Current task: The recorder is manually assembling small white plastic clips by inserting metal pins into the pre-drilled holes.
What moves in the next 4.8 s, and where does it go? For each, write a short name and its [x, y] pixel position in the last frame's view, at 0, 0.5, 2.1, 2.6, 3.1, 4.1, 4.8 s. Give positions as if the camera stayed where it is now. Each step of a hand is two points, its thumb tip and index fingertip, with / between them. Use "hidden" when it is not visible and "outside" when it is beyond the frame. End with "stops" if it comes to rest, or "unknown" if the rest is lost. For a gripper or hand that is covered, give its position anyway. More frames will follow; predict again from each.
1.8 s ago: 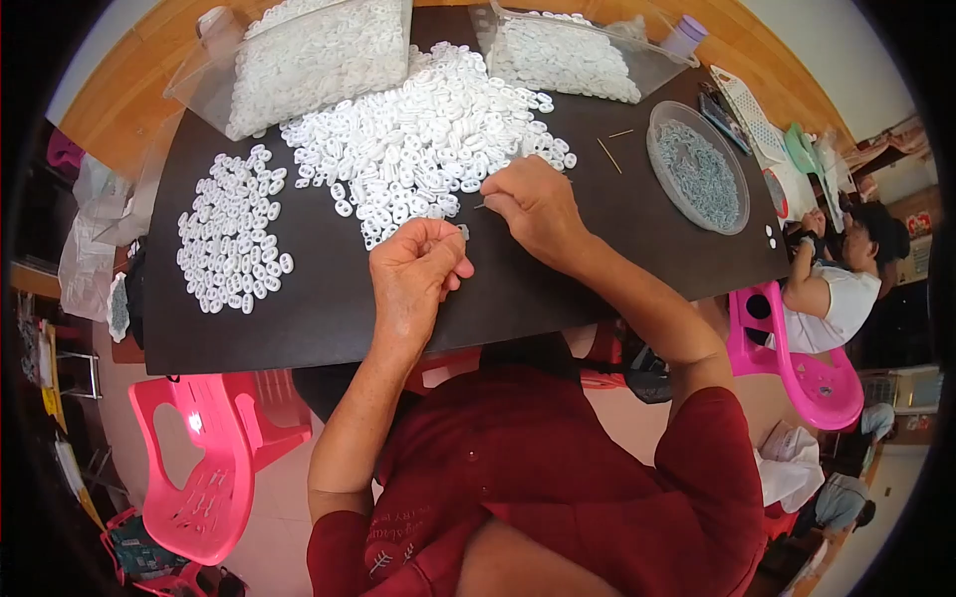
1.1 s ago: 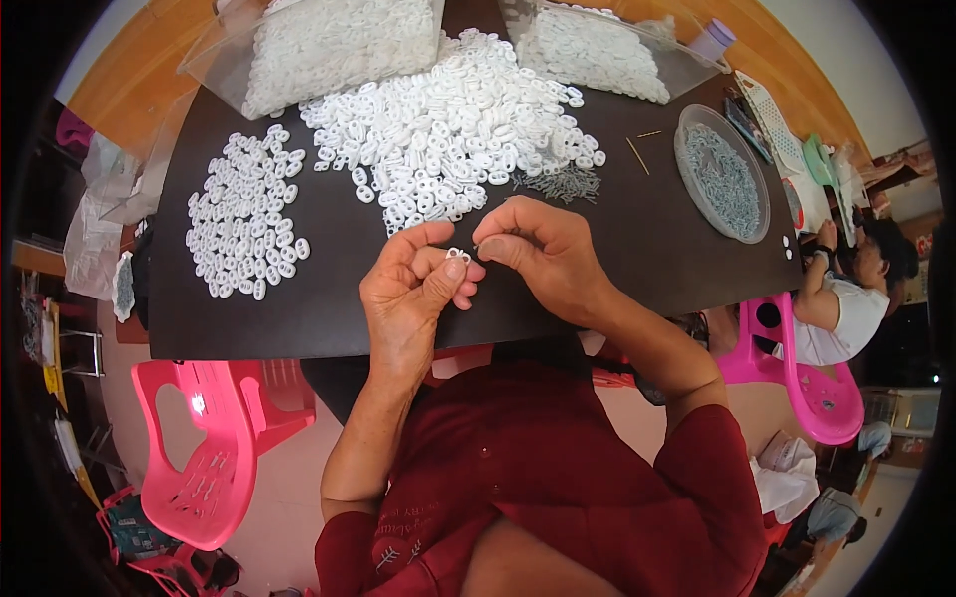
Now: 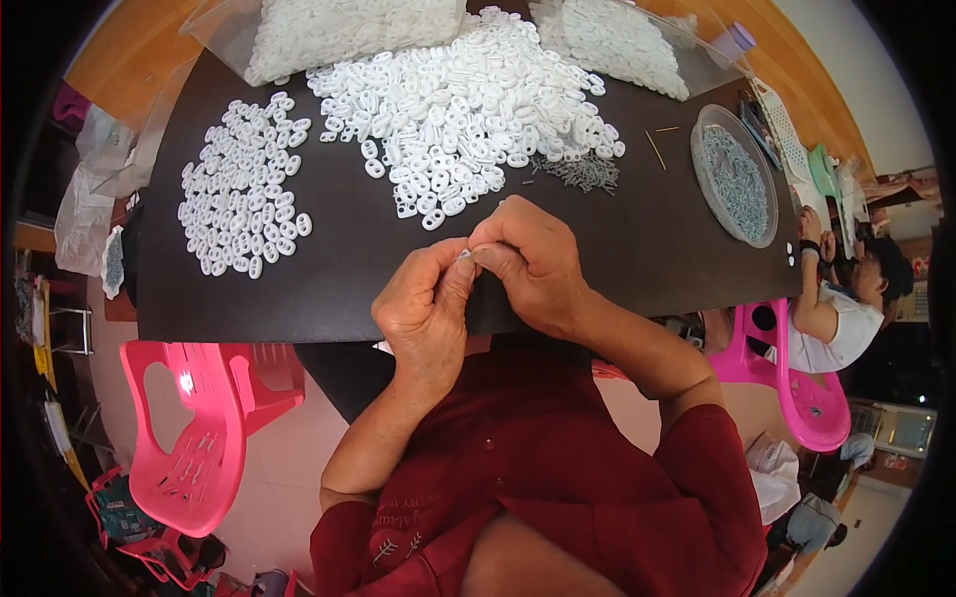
small white plastic clip insert: [465, 254] [455, 258] [403, 268] [404, 267] [397, 251] [413, 259] [420, 262]
small metal spring pin: [468, 250] [462, 254] [413, 260] [416, 259] [407, 243] [422, 251] [428, 257]
white oval two-hole clip shell: hidden hidden [428, 224] [445, 241] [447, 248] [448, 236] [436, 244]
left hand: [470, 259]/[468, 249] [459, 263]/[461, 251] [401, 269]/[403, 254] [405, 269]/[404, 253] [400, 255]/[399, 240] [410, 259]/[413, 246] [418, 264]/[418, 251]
right hand: [480, 246]/[481, 244] [474, 253]/[473, 245] [456, 224]/[443, 215] [454, 247]/[450, 235] [453, 254]/[444, 241] [451, 244]/[441, 232] [447, 245]/[433, 230]

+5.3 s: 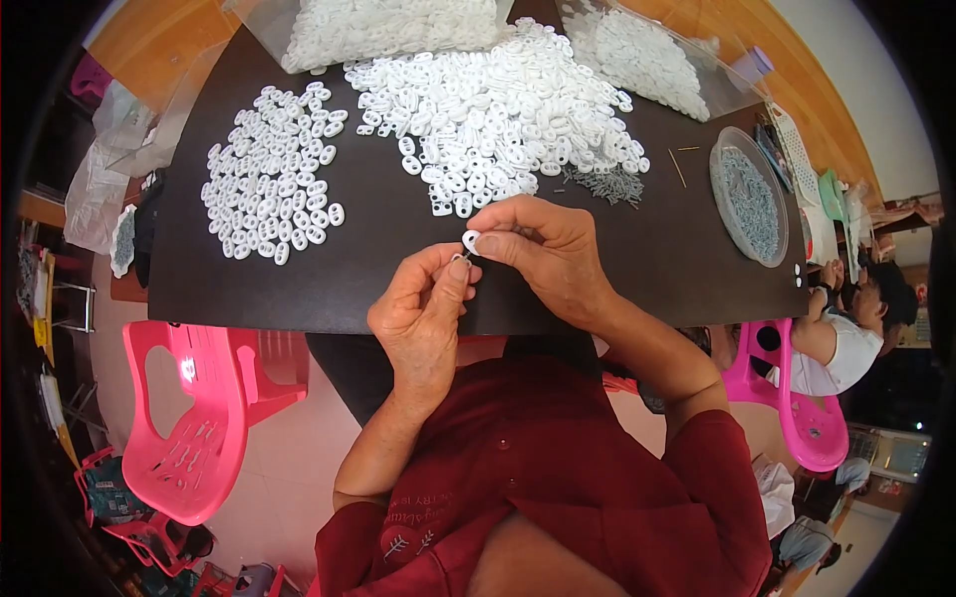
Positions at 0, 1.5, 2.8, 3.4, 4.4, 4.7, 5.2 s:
small white plastic clip insert: [460, 260] [465, 261] [473, 264] [471, 270] [447, 282] [448, 279] hidden
white oval two-hole clip shell: [471, 240] [468, 253] [470, 254] [471, 260] [449, 273] [450, 270] [444, 276]
left hand: [460, 262]/[460, 249] [463, 263]/[457, 230] [455, 263]/[458, 237] [462, 271]/[457, 238] [431, 279]/[435, 254] [429, 278]/[432, 256] [426, 281]/[430, 261]
right hand: [484, 242]/[474, 232] [488, 254]/[476, 241] [483, 269]/[478, 233] [479, 274]/[481, 243] [457, 279]/[460, 253] [454, 277]/[459, 251] [449, 279]/[455, 258]

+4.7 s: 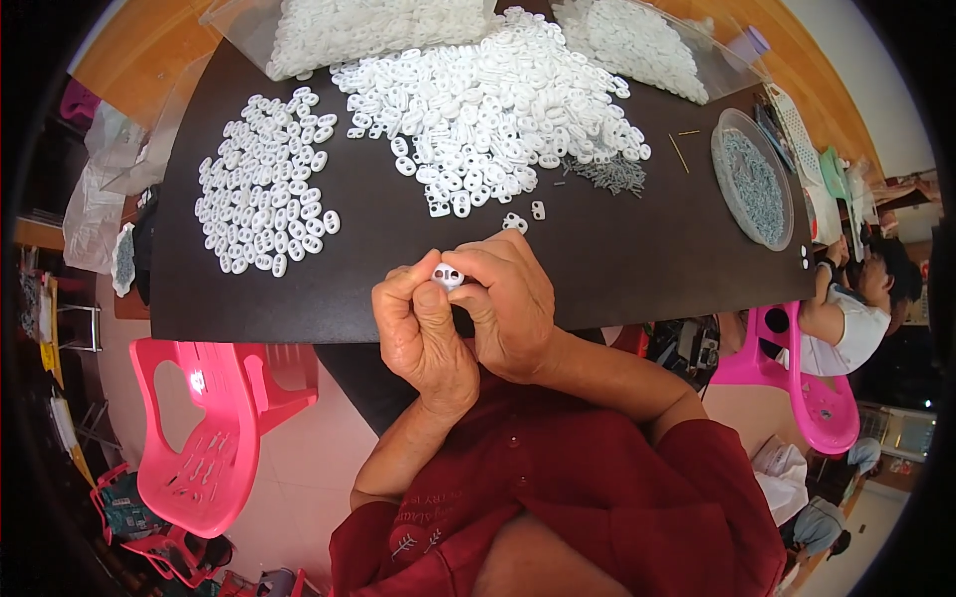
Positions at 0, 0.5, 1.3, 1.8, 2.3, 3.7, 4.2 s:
white oval two-hole clip shell: [448, 275] [442, 280] [657, 109] hidden hidden hidden hidden
small white plastic clip insert: [511, 225] [511, 225] [511, 225] [511, 225] [506, 229] [453, 227] [460, 238]
white oval two-hole clip shell: [517, 221] [517, 221] [517, 221] [517, 221] [509, 224] [469, 262] [483, 233]
left hand: [428, 284]/[430, 260] [425, 287]/[428, 265] [473, 273]/[457, 234] [448, 255]/[442, 234] [486, 248]/[490, 230] [446, 229]/[448, 227] [446, 238]/[449, 239]
right hand: [454, 281]/[456, 255] [448, 283]/[452, 262] [668, 123]/[672, 115] [653, 75]/[650, 65] [516, 237]/[517, 222] [490, 252]/[493, 243] [489, 242]/[487, 224]

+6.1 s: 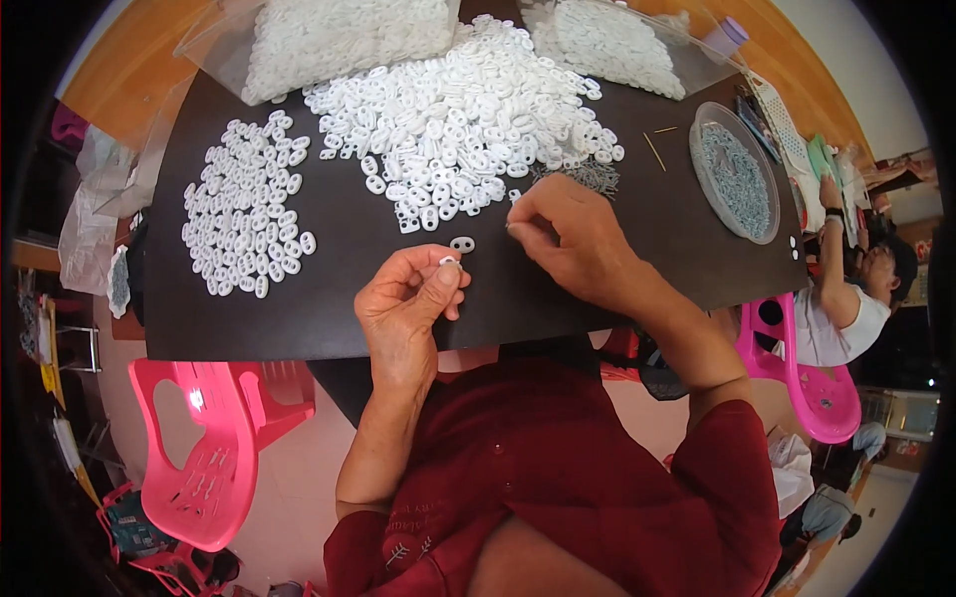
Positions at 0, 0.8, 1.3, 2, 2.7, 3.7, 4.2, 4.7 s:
small white plastic clip insert: [450, 263] [445, 271] [440, 271] [406, 267] [419, 273] stops
white oval two-hole clip shell: [462, 243] hidden hidden [461, 249] [438, 246] [433, 251] stops
small metal spring pin: [508, 225] [455, 266] [448, 267] [414, 255] [427, 264] stops
left hand: [448, 263]/[450, 256] [451, 273]/[453, 268] [445, 271]/[446, 269] [401, 264]/[404, 255] [419, 276]/[417, 258] [415, 275]/[415, 259] [420, 278]/[421, 260] [424, 280]/[424, 265]
right hand: [523, 217]/[527, 217] [462, 271]/[459, 252] [455, 266]/[456, 253] [467, 252]/[469, 243] [444, 241]/[435, 228] [446, 240]/[439, 242] [443, 243]/[430, 241] [441, 249]/[432, 244]

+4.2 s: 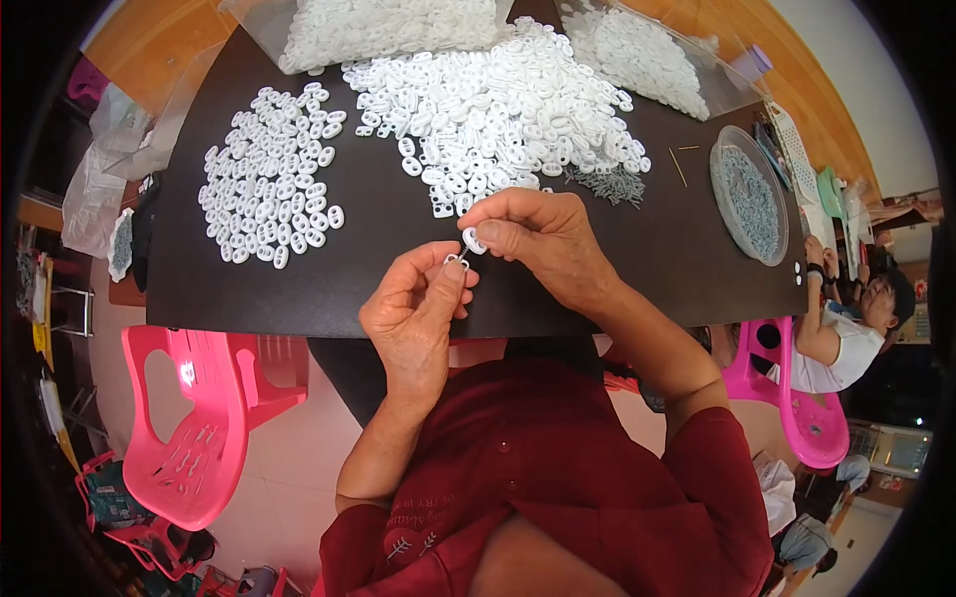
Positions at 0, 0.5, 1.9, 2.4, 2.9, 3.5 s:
small white plastic clip insert: [456, 261] [457, 262] [483, 257] stops
left hand: [454, 262]/[455, 245] [456, 265]/[456, 250] [484, 258]/[480, 231] [474, 252]/[472, 229] [466, 247]/[465, 228] [464, 252]/[465, 230]
right hand: [481, 230]/[467, 227] [477, 235]/[467, 231] [497, 237]/[495, 235] [494, 257]/[485, 241] [486, 261]/[484, 226] [484, 264]/[490, 228]

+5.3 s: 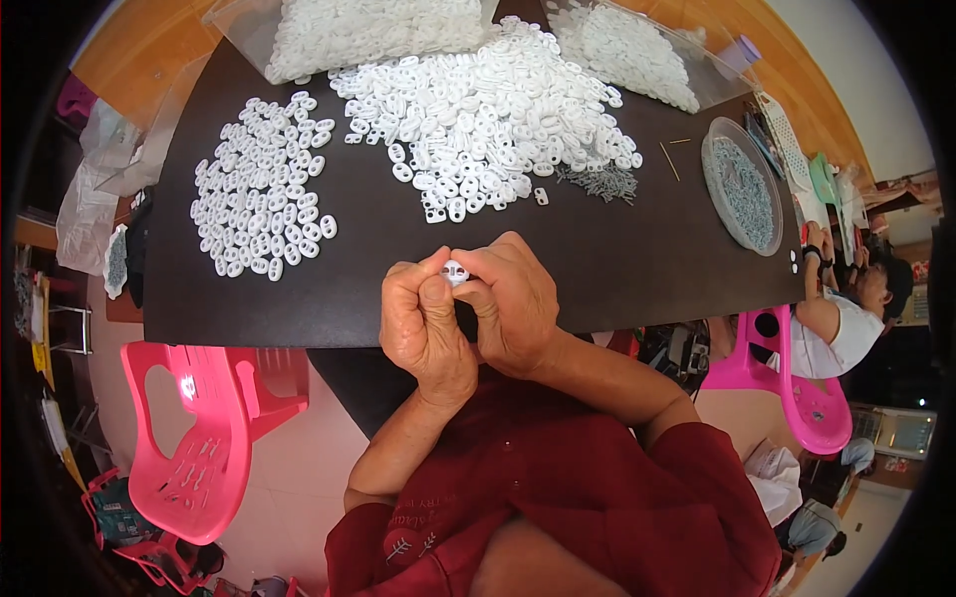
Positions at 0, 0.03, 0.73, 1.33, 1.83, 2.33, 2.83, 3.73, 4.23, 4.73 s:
small white plastic clip insert: [454, 281] [454, 281] [452, 279] [440, 288] [441, 292] [436, 283] [432, 296] [431, 306] [422, 313] hidden
white oval two-hole clip shell: [456, 272] [455, 272] [452, 268] [441, 279] [442, 283] [437, 276] [434, 286] [431, 296] [422, 306] [448, 288]
left hand: [436, 271]/[442, 255] [436, 271]/[442, 255] [429, 271]/[438, 255] [425, 291]/[425, 261] [427, 290]/[427, 263] [419, 278]/[423, 262] [406, 295]/[416, 270] [409, 309]/[416, 277] [406, 318]/[407, 283] [417, 296]/[416, 258]
right hand: [460, 278]/[466, 253] [460, 277]/[466, 254] [455, 280]/[459, 250] [446, 285]/[451, 257] [441, 288]/[449, 264] [436, 283]/[447, 260] [428, 308]/[440, 266] [430, 307]/[439, 274] [423, 315]/[428, 284] [452, 294]/[457, 271]

